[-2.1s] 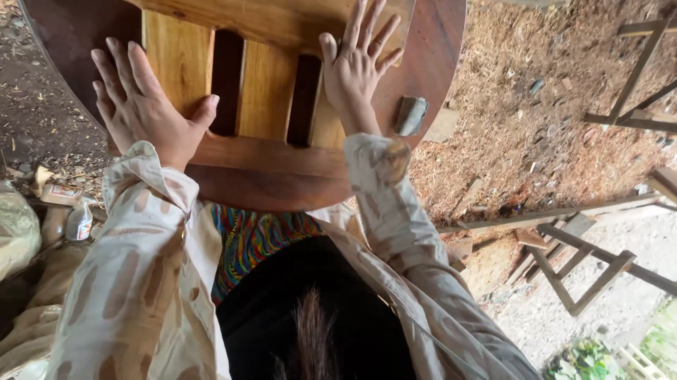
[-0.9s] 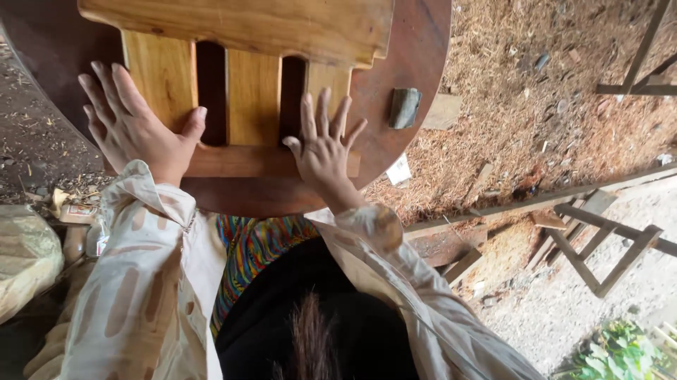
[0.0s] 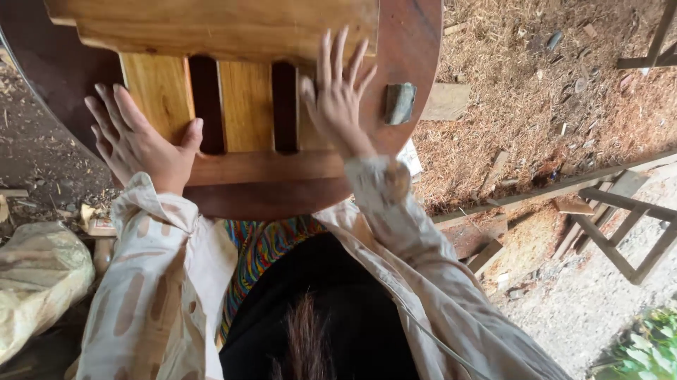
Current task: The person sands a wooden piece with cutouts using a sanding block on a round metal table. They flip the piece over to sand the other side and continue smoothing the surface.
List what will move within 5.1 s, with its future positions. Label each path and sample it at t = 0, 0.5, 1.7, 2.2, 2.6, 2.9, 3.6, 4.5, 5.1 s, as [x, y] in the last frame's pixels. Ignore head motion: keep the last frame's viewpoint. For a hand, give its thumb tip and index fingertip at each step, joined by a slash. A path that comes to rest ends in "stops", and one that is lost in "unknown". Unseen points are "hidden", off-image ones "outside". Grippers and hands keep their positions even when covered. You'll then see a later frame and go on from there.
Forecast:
flat grey folded sandpaper pad: hidden hidden [270, 156] [325, 155] [318, 165] [198, 169] [295, 169] [275, 154] [245, 155]
left hand: [200, 117]/[113, 85] [198, 118]/[111, 85] [199, 117]/[114, 86] [201, 114]/[117, 87] [184, 130]/[117, 94] [111, 125]/[59, 98] [105, 125]/[49, 104] [117, 197]/[105, 163] [133, 205]/[119, 167]
right hand: [298, 79]/[324, 38] [288, 72]/[313, 29] [258, 170]/[261, 131] [309, 182]/[305, 164] [301, 172]/[305, 168] [203, 193]/[195, 171] [267, 179]/[277, 167] [254, 162]/[258, 152] [236, 169]/[236, 157]

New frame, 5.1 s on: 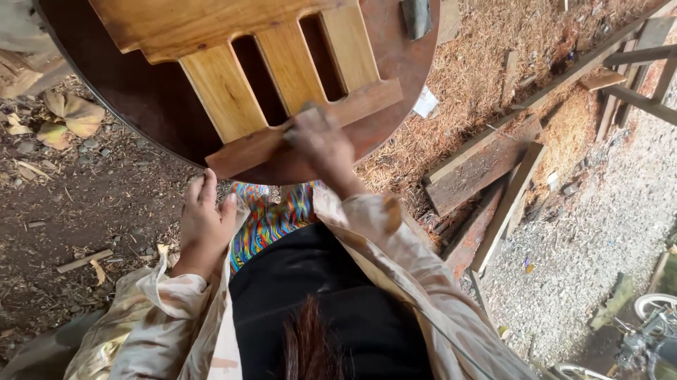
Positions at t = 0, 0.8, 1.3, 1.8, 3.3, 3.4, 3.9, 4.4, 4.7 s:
flat grey folded sandpaper pad: [304, 119] [293, 137] [238, 144] [240, 135] [226, 150] [264, 145] [282, 136] [350, 114] [263, 148]
left hand: [232, 196]/[210, 168] [233, 193]/[213, 167] [219, 201]/[214, 170] [198, 176]/[213, 166] [125, 195]/[170, 163] [131, 196]/[169, 163] [142, 198]/[175, 167] [222, 182]/[199, 159] [232, 184]/[207, 157]
right hand: [300, 134]/[296, 124] [291, 155]/[286, 143] [236, 175]/[228, 165] [239, 165]/[232, 156] [228, 181]/[221, 174] [256, 177]/[253, 169] [277, 165]/[273, 162] [340, 131]/[332, 121] [256, 175]/[251, 180]

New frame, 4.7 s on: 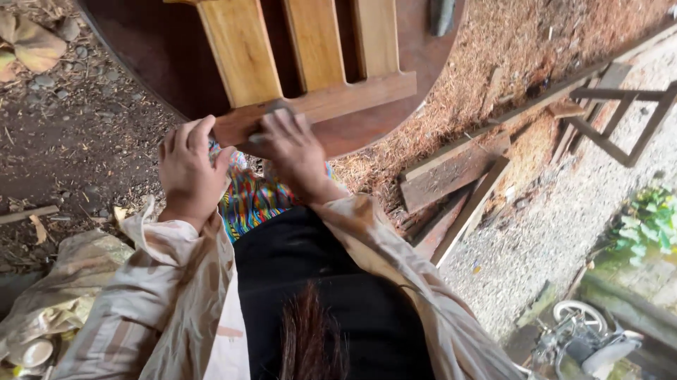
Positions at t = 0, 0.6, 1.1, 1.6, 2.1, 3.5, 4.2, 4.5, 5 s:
flat grey folded sandpaper pad: [274, 116] [238, 120] [330, 108] [292, 96] [235, 54] [237, 2] [287, 41] [292, 47] [298, 54]
left hand: [233, 150]/[211, 116] [234, 149]/[207, 113] [300, 169]/[294, 150] [247, 142]/[223, 110] [245, 146]/[221, 123] [242, 149]/[222, 124] [272, 27]/outside [322, 60]/outside [300, 28]/outside
right hand: [262, 144]/[256, 148] [253, 136]/[243, 127] [353, 98]/[341, 102] [287, 105]/[307, 98] [241, 108]/[221, 62] [240, 46]/[219, 22] [345, 35]/[345, 20] [375, 32]/[411, 21] [381, 33]/[409, 28]

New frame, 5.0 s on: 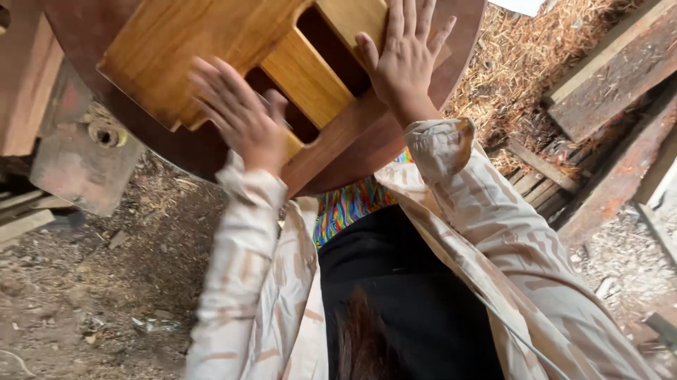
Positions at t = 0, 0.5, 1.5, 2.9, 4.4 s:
flat grey folded sandpaper pad: [275, 118] [289, 113] [319, 149] [300, 148] [291, 136]
left hand: [274, 86]/[210, 62] [290, 95]/[232, 66] [338, 139]/[292, 98] [318, 132]/[267, 98] [276, 101]/[236, 79]
right hand: [357, 31]/outside [359, 29]/[393, 5] [362, 27]/[394, 13] [363, 24]/[395, 4] [367, 24]/[398, 5]

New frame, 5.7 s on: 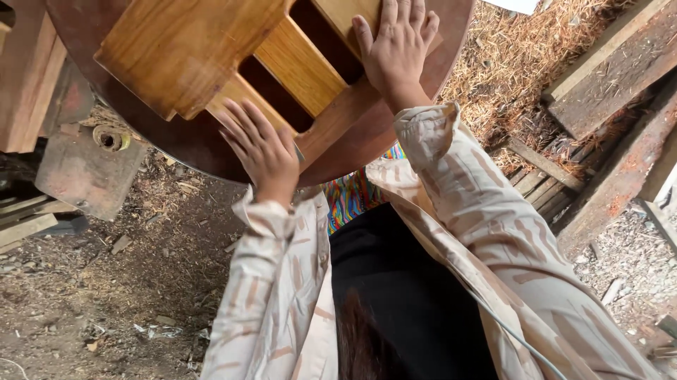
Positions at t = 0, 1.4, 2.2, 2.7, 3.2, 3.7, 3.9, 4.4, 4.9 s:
flat grey folded sandpaper pad: [292, 151] [228, 116] [294, 165] [296, 153] [288, 162] [284, 174] [380, 92] [384, 122] [263, 171]
left hand: [275, 114]/[234, 93] [296, 204]/[266, 184] [279, 195]/[258, 176] [277, 194]/[255, 176] [277, 192]/[253, 178] [271, 192]/[252, 179] [277, 197]/[256, 181] [276, 193]/[255, 180] [272, 195]/[229, 190]
right hand: [356, 19]/outside [244, 143]/[217, 99] [289, 186]/[276, 180] [286, 169]/[277, 157] [290, 180]/[276, 171] [288, 192]/[277, 187] [360, 113]/[351, 116] [383, 132]/[374, 124] [266, 202]/[257, 195]

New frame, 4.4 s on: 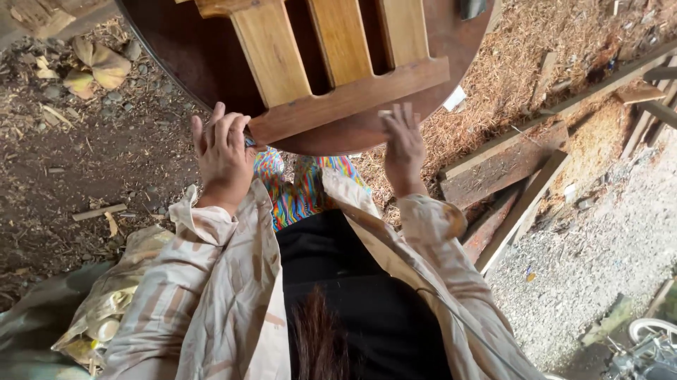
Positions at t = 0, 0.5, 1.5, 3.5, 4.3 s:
flat grey folded sandpaper pad: [391, 118] [269, 109] [279, 103] [290, 87] [282, 61]
left hand: [254, 144]/[247, 117] [262, 141]/[213, 114] [276, 139]/[205, 119] [282, 144]/[281, 139] [293, 138]/[284, 136]
right hand: [386, 127]/[382, 116] [257, 143]/[249, 132] [254, 125]/[245, 122] [274, 127]/[261, 111] [286, 74]/[277, 51]

